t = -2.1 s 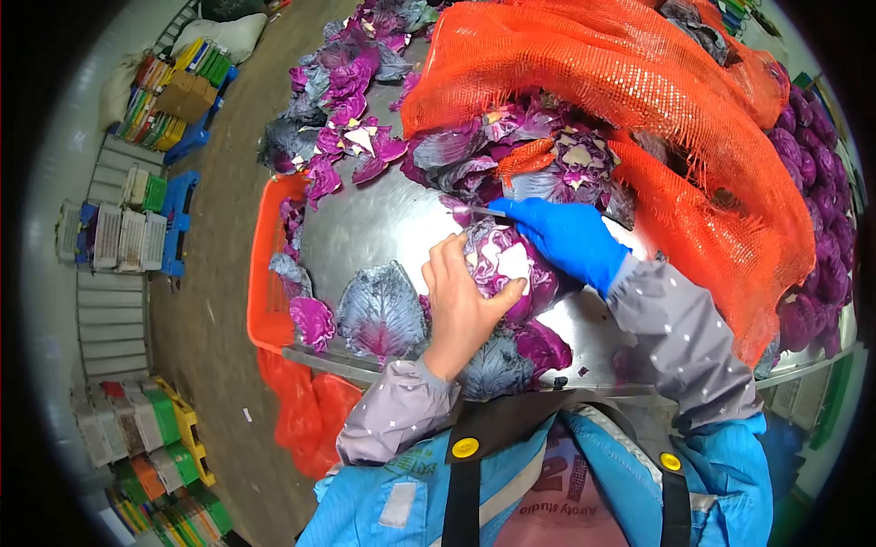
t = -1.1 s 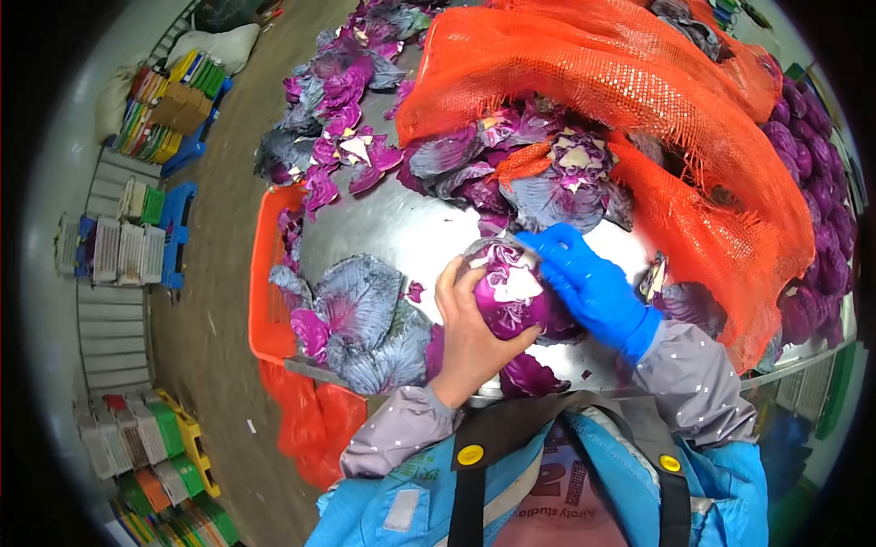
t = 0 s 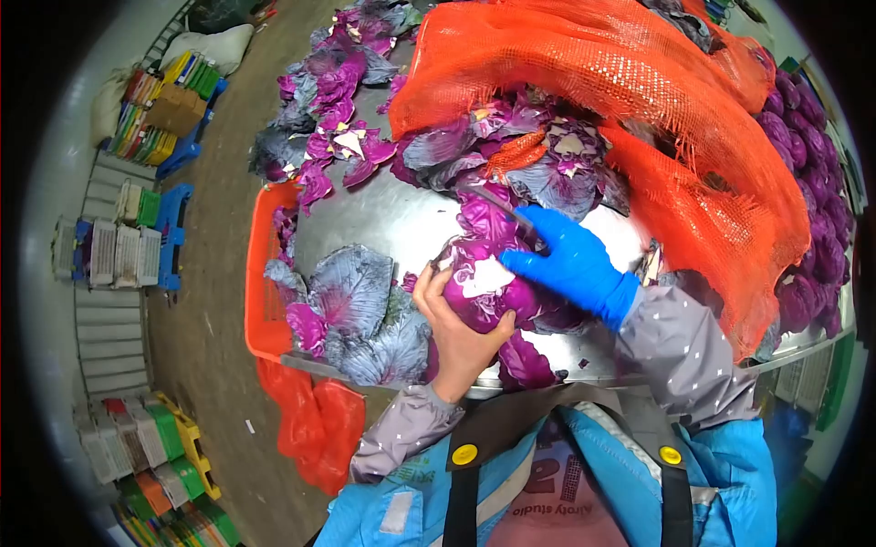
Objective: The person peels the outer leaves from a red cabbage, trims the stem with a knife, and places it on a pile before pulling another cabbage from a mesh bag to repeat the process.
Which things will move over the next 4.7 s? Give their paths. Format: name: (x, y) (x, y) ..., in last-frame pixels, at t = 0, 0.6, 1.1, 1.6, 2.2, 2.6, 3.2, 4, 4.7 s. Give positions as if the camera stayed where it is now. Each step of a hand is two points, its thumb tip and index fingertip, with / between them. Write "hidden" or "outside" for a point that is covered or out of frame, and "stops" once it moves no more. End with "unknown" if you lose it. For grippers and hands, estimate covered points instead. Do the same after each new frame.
red cabbage head: (489, 284) (491, 281) (498, 280) (475, 266) (520, 262) (501, 259) (522, 256) (512, 253) (496, 287)
curved knife: (517, 216) (565, 230) (521, 220) (493, 231) (584, 203) (506, 225) (525, 186) (545, 223) (575, 217)
round blue-grey cabbage leaf: (350, 290) (350, 290) (310, 265) stops
long blue-grey cabbage leaf: (385, 349) (385, 349) (361, 274) (361, 249) stops
large purple cabbage leaf: hidden (552, 282) (551, 340) stops
small magenta cabbage leaf: hidden hidden hidden (399, 263) (418, 239) stops
left hand: (504, 313)/(448, 269) (505, 310)/(453, 263) (470, 318)/(478, 254) (500, 281)/(439, 236) (528, 294)/(488, 219) (529, 279)/(481, 231) (540, 284)/(500, 238) (530, 273)/(485, 233) (509, 319)/(463, 278)
right hand: (510, 252)/(520, 208) (563, 257)/(564, 240) (525, 253)/(515, 218) (497, 269)/(509, 221) (583, 231)/(583, 203) (542, 257)/(516, 219) (528, 201)/(529, 183) (555, 236)/(559, 220) (555, 248)/(575, 214)

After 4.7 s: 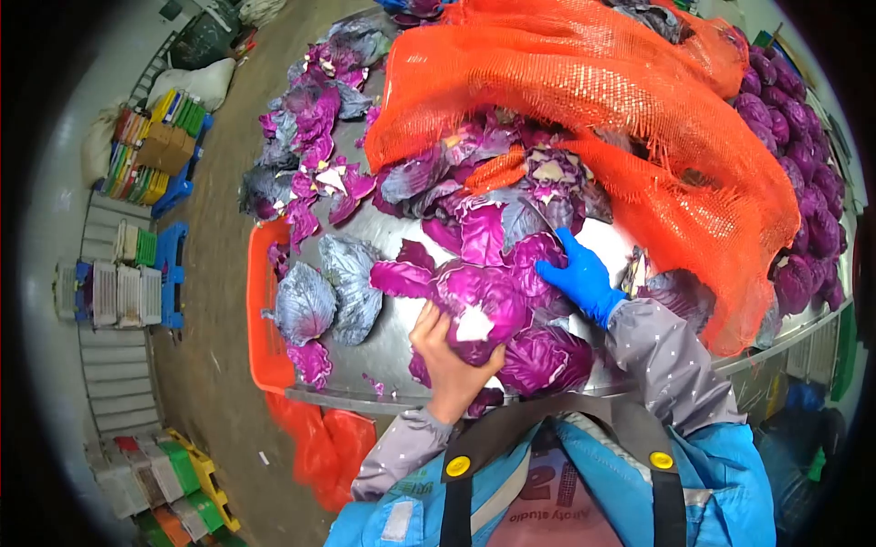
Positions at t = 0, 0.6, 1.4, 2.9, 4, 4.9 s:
red cabbage head: (479, 312) (475, 324) (476, 314) (431, 329) (403, 348) (416, 383)
curved knife: (554, 232) (436, 303) (408, 269) (492, 272) (455, 283) (450, 261)
left hand: (495, 341)/(445, 307) (492, 346)/(434, 316) (493, 347)/(431, 317) (426, 336)/(391, 297) (377, 351)/(362, 317) (367, 361)/(414, 316)
right hand: (537, 266)/(555, 229) (457, 301)/(427, 293) (419, 286)/(426, 272) (488, 304)/(487, 293) (458, 327)/(456, 293) (451, 324)/(434, 276)

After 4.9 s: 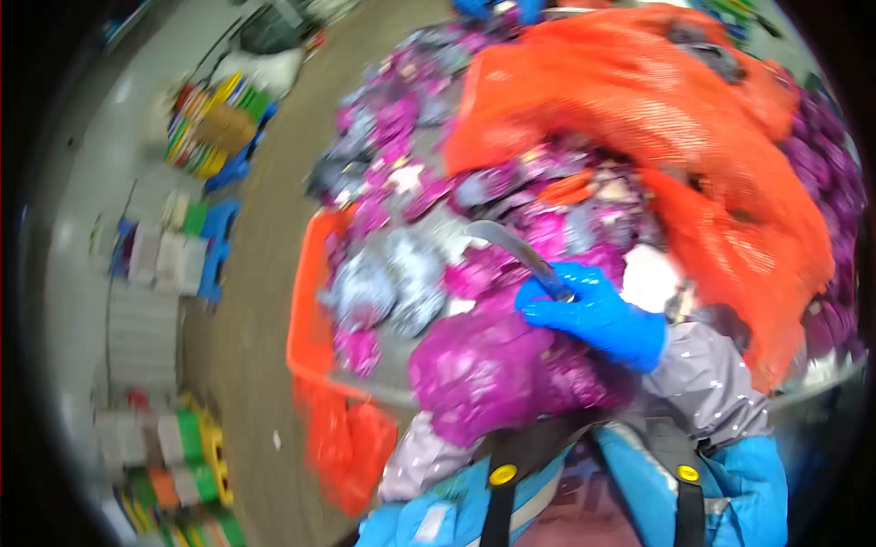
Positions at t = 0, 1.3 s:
curved knife: (531, 260) (809, 236)
left hand: (432, 347)/(484, 311) (604, 342)/(615, 317)
right hand: (526, 317)/(513, 273) (808, 224)/(785, 204)

